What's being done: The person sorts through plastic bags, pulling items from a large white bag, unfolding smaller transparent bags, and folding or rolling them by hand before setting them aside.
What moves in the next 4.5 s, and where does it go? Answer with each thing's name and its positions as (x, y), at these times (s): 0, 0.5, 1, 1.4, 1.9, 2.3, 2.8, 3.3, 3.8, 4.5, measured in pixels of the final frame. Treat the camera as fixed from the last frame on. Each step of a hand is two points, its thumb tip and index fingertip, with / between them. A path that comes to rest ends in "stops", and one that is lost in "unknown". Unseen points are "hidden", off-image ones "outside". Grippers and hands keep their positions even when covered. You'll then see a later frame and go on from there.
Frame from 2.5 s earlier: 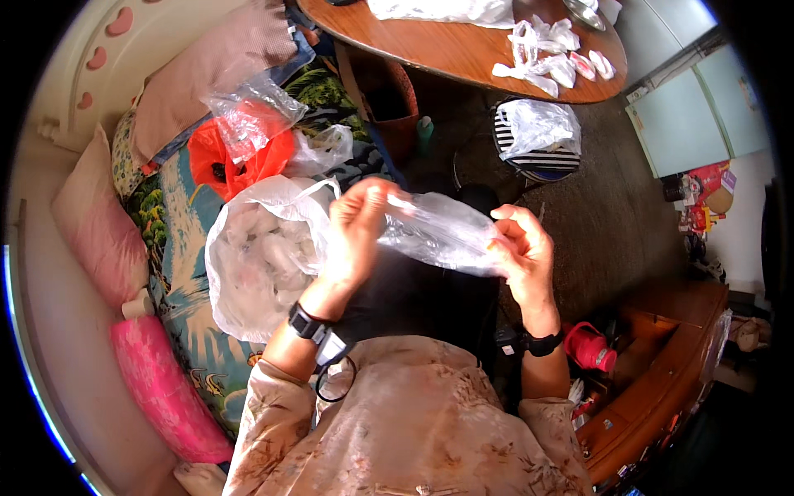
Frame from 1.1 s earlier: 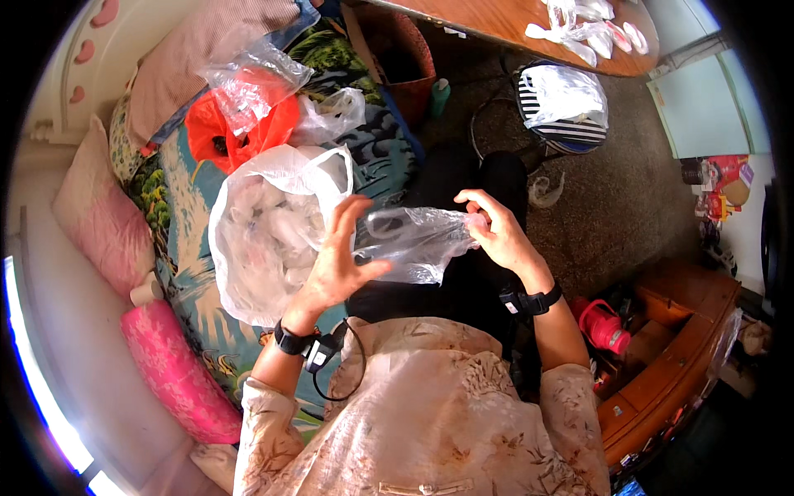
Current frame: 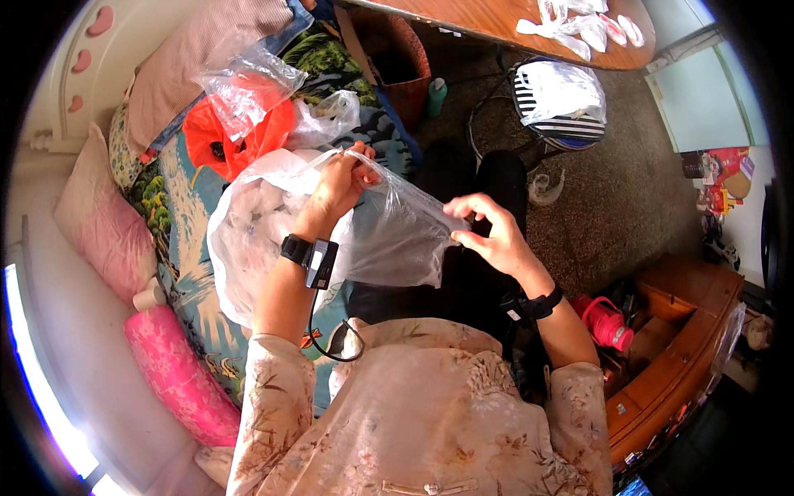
small transparent plastic bag: (399, 232) (403, 231) (423, 216) (420, 209) (426, 206) (429, 219) (437, 242) (443, 232) (476, 198) (501, 197)
left hand: (358, 140)/(364, 147) (350, 137)/(355, 148) (365, 228)/(347, 188) (382, 239)/(382, 223) (378, 247)/(376, 241) (372, 264)/(366, 260) (472, 166)/(463, 161) (478, 160)/(473, 156) (438, 179)/(428, 174) (476, 180)/(462, 171)
right hand: (454, 238)/(455, 210) (469, 231)/(465, 214) (473, 261)/(481, 205) (461, 231)/(474, 200) (481, 211)/(481, 207) (497, 230)/(500, 223) (496, 242)/(498, 243) (485, 202)/(491, 185) (521, 194)/(520, 201) (543, 208)/(543, 208)

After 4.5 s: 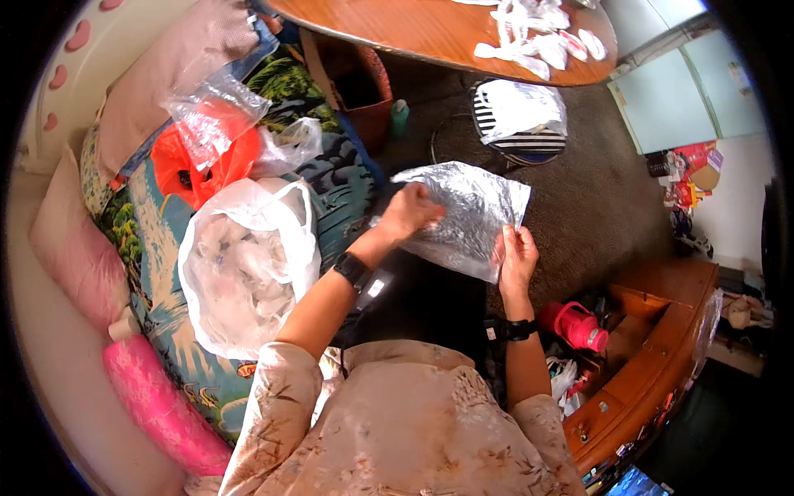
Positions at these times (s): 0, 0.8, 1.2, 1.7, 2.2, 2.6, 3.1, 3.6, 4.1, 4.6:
small transparent plastic bag: (462, 216) (440, 234) (445, 228) (437, 233) (434, 238) (437, 252) (451, 271) (430, 256) (442, 248) (440, 256)
left hand: (436, 201)/(422, 192) (396, 213)/(398, 200) (397, 210)/(396, 199) (386, 216)/(386, 218) (375, 225)/(379, 231) (418, 235)/(429, 200) (438, 270)/(429, 263) (409, 256)/(394, 258) (437, 255)/(432, 252) (440, 233)/(433, 241)
right hand: (505, 223)/(505, 223) (488, 234)/(496, 229) (501, 229)/(493, 232) (504, 234)/(498, 232) (505, 242)/(490, 245) (475, 265)/(467, 263) (443, 281)/(441, 228) (466, 253)/(462, 280) (448, 248)/(435, 249) (453, 252)/(447, 257)

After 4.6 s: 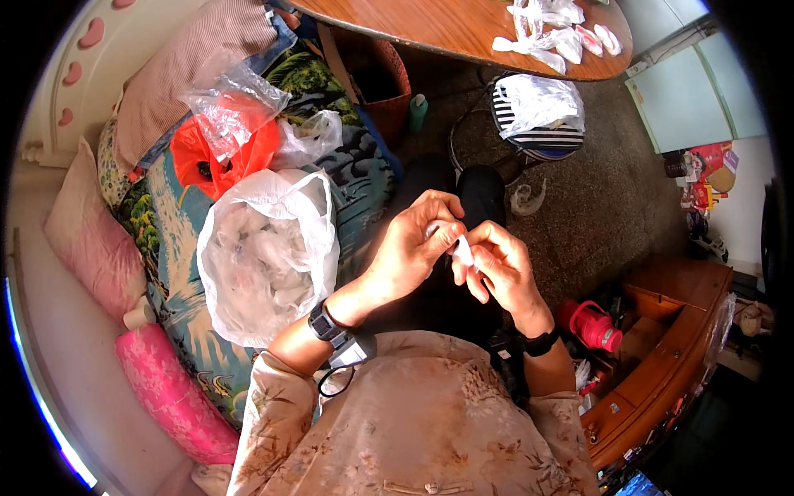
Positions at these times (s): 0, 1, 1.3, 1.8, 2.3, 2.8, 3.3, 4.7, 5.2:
small transparent plastic bag: (460, 247) (455, 245) (463, 220) (468, 211) (472, 227) (471, 212) (439, 138) hidden hidden
thin transparent plastic bag with handles: hidden hidden hidden hidden hidden hidden hidden (267, 225) (374, 235)
crumpled whitish plastic bag: hidden hidden hidden hidden hidden hidden hidden (310, 241) (445, 232)
left hand: (461, 224)/(454, 232) (461, 225)/(454, 221) (427, 222)/(432, 204) (454, 237)/(460, 224) (448, 238)/(453, 224) (458, 220)/(457, 201) (394, 162)/(386, 159) (239, 229)/(256, 233) (249, 187)/(270, 190)
right hand: (474, 243)/(467, 248) (472, 244)/(468, 234) (483, 229)/(479, 221) (470, 230)/(471, 220) (485, 240)/(485, 219) (485, 209)/(477, 198) (480, 122)/(479, 124) (297, 239)/(291, 222) (454, 246)/(435, 206)

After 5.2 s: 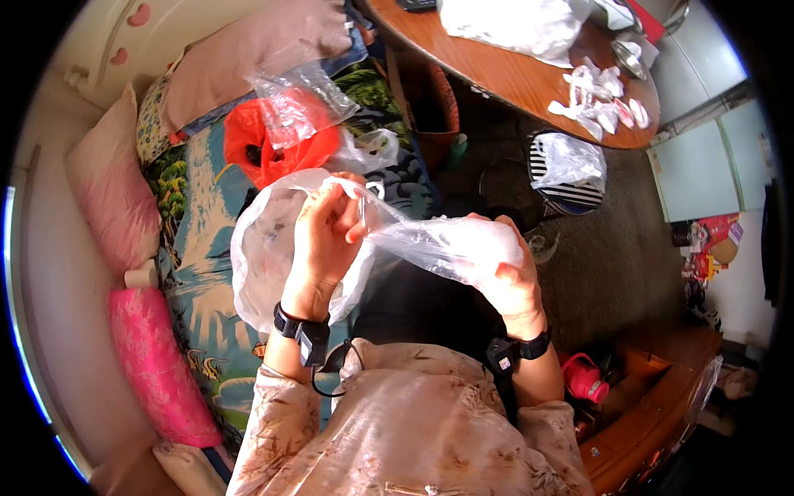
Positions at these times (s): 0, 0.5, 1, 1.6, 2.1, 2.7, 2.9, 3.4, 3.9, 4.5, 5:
thin transparent plastic bag with handles: (434, 244) (411, 221) (378, 241) (458, 270) (480, 254) (483, 253) (479, 252) (457, 233) (452, 244) (456, 261) (454, 268)
crumpled whitish plastic bag: (496, 252) (534, 279) (383, 184) hidden hidden hidden hidden hidden hidden hidden hidden
left hand: (326, 176)/(346, 184) (285, 156)/(320, 149) (251, 219)/(298, 239) (406, 230)/(421, 183) (394, 187)/(402, 187) (473, 233)/(473, 236) (457, 217)/(457, 224) (419, 195)/(423, 204) (416, 208)/(424, 223) (405, 278)/(399, 282) (403, 295)/(401, 272)
right hand: (501, 264)/(485, 231) (559, 273)/(561, 230) (456, 226)/(406, 210) (514, 230)/(505, 216) (547, 243)/(529, 250) (544, 234)/(535, 238) (562, 228)/(545, 230) (519, 271)/(515, 270) (500, 273)/(508, 259) (512, 277)/(521, 281) (501, 301)/(506, 296)

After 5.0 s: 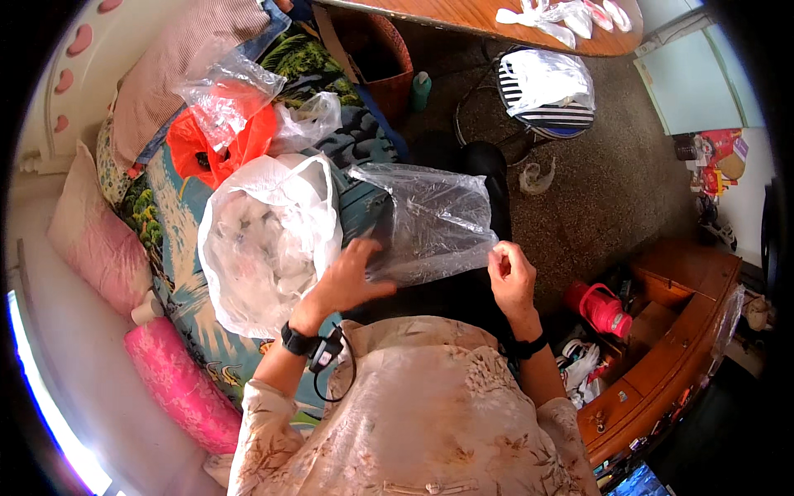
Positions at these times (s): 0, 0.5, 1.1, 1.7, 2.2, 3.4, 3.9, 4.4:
thin transparent plastic bag with handles: (432, 223) (435, 229) (440, 229) (446, 221) (461, 202) (450, 211) (449, 210) (442, 205)
left hand: (382, 265)/(374, 241) (360, 261)/(360, 259) (378, 188)/(386, 174) (378, 169)/(371, 157) (438, 194)/(432, 197) (402, 184)/(405, 182) (406, 205)/(403, 195) (377, 199)/(384, 189)
right hand: (493, 250)/(497, 244) (499, 261)/(499, 256) (512, 208)/(506, 183) (500, 197)/(508, 196) (532, 173)/(528, 155) (520, 204)/(512, 206) (499, 206)/(501, 190) (514, 215)/(505, 224)

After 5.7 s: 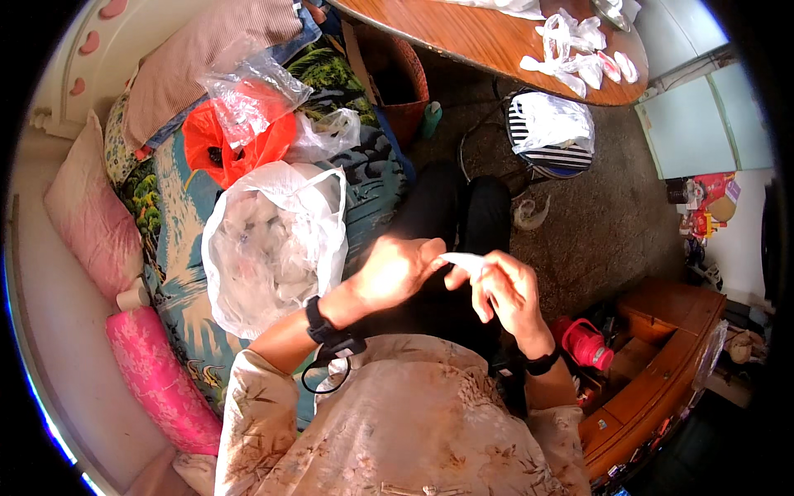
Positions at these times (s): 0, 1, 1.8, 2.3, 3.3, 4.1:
thin transparent plastic bag with handles: (459, 260) (456, 255) (462, 253) (464, 243) (478, 219) (502, 79)
left hand: (446, 260)/(435, 259) (463, 242)/(448, 241) (461, 248)/(464, 240) (456, 249)/(456, 229) (438, 241)/(445, 221) (411, 198)/(399, 162)
right hand: (488, 260)/(477, 277) (479, 252)/(460, 247) (473, 248)/(472, 239) (470, 237)/(471, 232) (490, 225)/(489, 218) (551, 88)/(547, 89)

